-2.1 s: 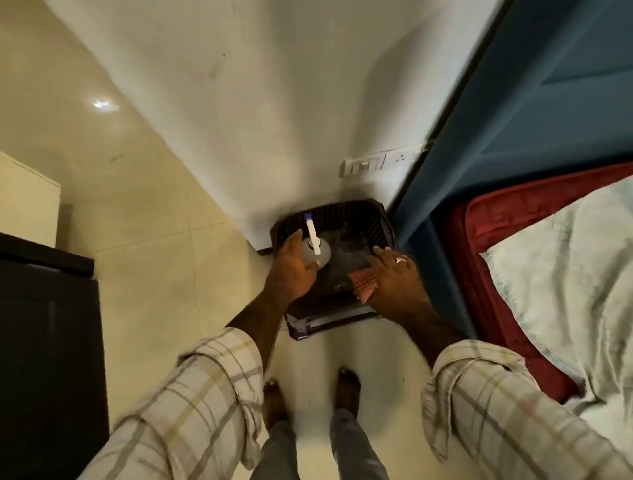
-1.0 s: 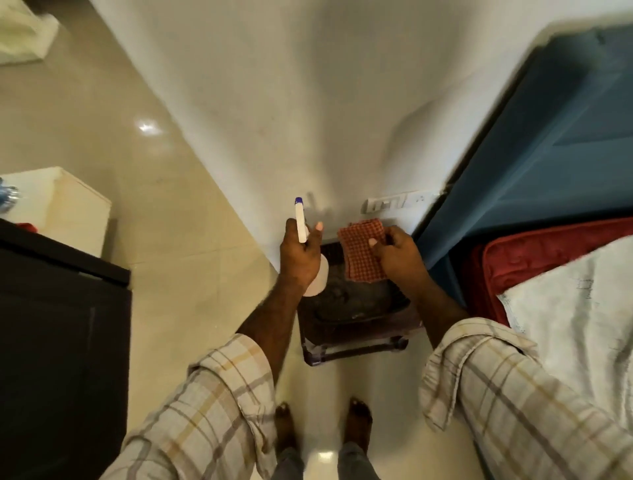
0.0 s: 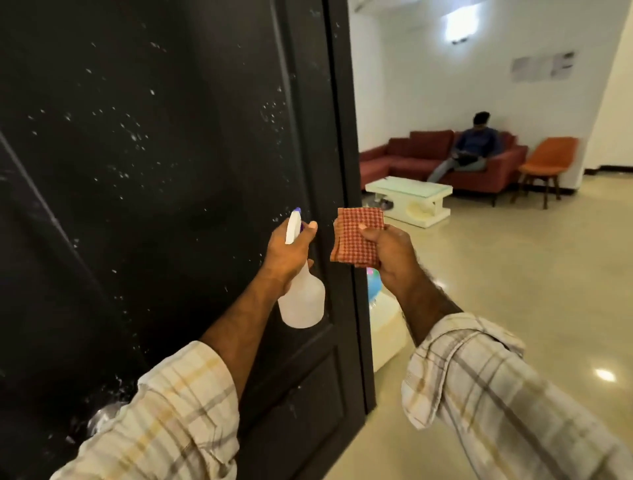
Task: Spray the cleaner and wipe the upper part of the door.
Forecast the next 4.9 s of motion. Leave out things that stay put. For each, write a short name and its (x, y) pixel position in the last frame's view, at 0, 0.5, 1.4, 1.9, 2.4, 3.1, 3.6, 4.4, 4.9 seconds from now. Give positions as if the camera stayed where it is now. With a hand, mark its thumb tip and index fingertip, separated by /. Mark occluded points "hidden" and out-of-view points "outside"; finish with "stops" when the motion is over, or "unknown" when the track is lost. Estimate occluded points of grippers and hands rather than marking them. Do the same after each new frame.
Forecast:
white spray bottle with blue trigger: (302, 285) (272, 125) outside outside outside outside outside outside outside
red checkered cloth: (357, 236) (315, 72) outside outside outside outside outside outside outside
left hand: (315, 223)/(305, 225) (272, 62)/(256, 52) outside outside outside outside outside outside outside
right hand: (361, 228)/(362, 228) (320, 57)/(323, 56) outside outside outside outside outside outside outside

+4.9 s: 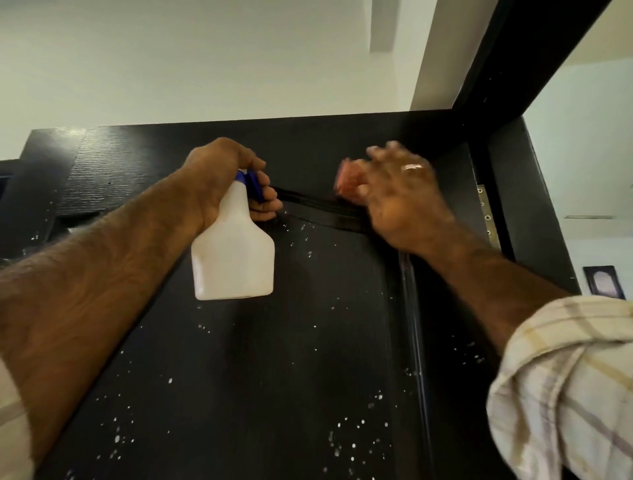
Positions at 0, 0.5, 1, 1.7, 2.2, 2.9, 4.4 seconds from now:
white spray bottle with blue trigger: (233, 244) (210, 244) (189, 245) (147, 256) (99, 259) (26, 267) outside
red checkered cloth: (353, 180) (315, 201) (357, 168) (297, 170) (282, 166) (195, 154) (79, 177)
left hand: (261, 173)/(269, 182) (239, 174)/(247, 184) (217, 175)/(224, 185) (169, 187)/(180, 195) (119, 184)/(131, 193) (59, 196)/(67, 203) outside
right hand: (364, 186)/(366, 162) (304, 217)/(320, 177) (310, 182)/(323, 158) (245, 196)/(267, 166) (241, 174)/(264, 144) (158, 173)/(175, 142) (61, 191)/(69, 159)

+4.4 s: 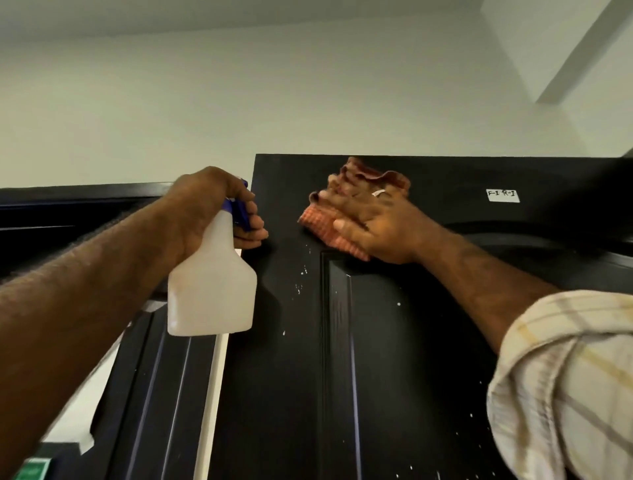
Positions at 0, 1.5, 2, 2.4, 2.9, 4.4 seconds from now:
white spray bottle with blue trigger: (214, 276) (142, 327) (155, 341) (263, 352) (293, 349) (234, 339)
red checkered cloth: (349, 206) (285, 307) (280, 299) (442, 255) (481, 251) (351, 308)
left hand: (250, 206)/(258, 213) (190, 241)/(197, 244) (211, 245)/(219, 252) (304, 249)/(313, 255) (329, 260)/(335, 261) (273, 257)/(282, 261)
right hand: (340, 221)/(325, 186) (268, 347)/(251, 294) (259, 333)/(251, 281) (412, 267)/(416, 247) (448, 259)/(457, 240) (335, 346)/(324, 295)

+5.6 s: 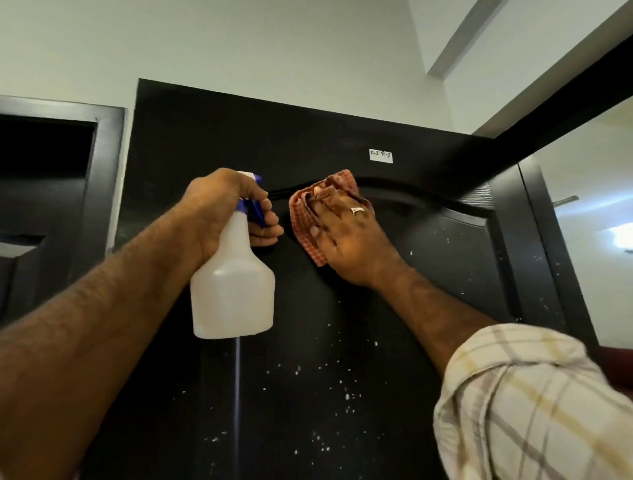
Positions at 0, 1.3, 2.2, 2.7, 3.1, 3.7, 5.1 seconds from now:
white spray bottle with blue trigger: (233, 276) (415, 277) (474, 285) (489, 305) (507, 358) (506, 367) (498, 370)
red checkered cloth: (326, 211) (502, 261) (527, 270) (528, 237) (549, 271) (542, 341) (524, 286)
left hand: (263, 202)/(270, 205) (440, 219)/(444, 223) (493, 230)/(496, 234) (501, 249)/(503, 253) (510, 289)/(510, 294) (501, 291)/(503, 296) (495, 297)/(492, 301)
right hand: (313, 227)/(312, 199) (489, 278)/(489, 250) (519, 291)/(513, 256) (513, 253)/(514, 223) (542, 289)/(534, 258) (545, 366)/(526, 334) (519, 307)/(508, 270)

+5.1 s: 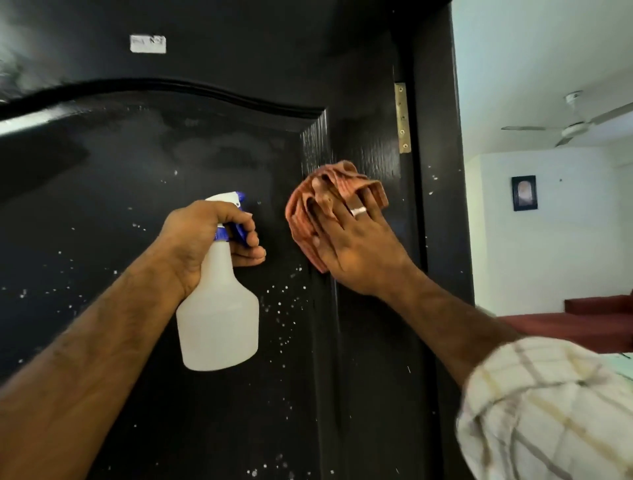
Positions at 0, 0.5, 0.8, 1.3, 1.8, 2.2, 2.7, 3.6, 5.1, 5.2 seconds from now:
white spray bottle with blue trigger: (219, 304) (148, 320) (119, 314) outside outside outside outside outside outside outside
red checkered cloth: (331, 207) (284, 259) (254, 136) (243, 146) (132, 265) (95, 166) (146, 112) (26, 126) outside outside
left hand: (247, 222)/(255, 226) (178, 232)/(189, 235) (152, 224)/(164, 229) outside/(9, 252) outside outside outside outside outside outside
right hand: (316, 233)/(315, 187) (274, 294)/(259, 251) (223, 171)/(233, 129) (211, 175)/(223, 131) (118, 294)/(109, 252) (63, 201)/(76, 151) (102, 136)/(141, 101) outside/(3, 118) outside outside

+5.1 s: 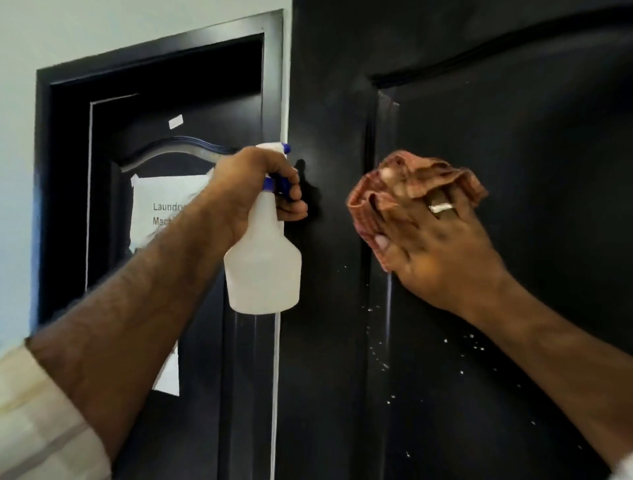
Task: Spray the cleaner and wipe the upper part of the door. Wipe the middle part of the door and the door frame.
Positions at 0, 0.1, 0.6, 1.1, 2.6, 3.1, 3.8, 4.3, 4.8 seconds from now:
white spray bottle with blue trigger: (263, 251) (254, 249) (209, 300) (198, 258) (267, 299) (339, 303) (564, 327) outside outside
red checkered cloth: (410, 198) (437, 172) (336, 131) (322, 99) (542, 203) outside outside outside outside
left hand: (292, 183)/(297, 184) (283, 181)/(288, 185) (248, 222)/(257, 231) (227, 182)/(235, 189) (303, 223)/(310, 226) (376, 223)/(384, 228) (612, 229)/(626, 233) outside outside
right hand: (385, 232)/(386, 185) (394, 206)/(404, 153) (303, 177)/(305, 129) (280, 142)/(289, 89) (495, 214)/(549, 175) outside outside outside outside

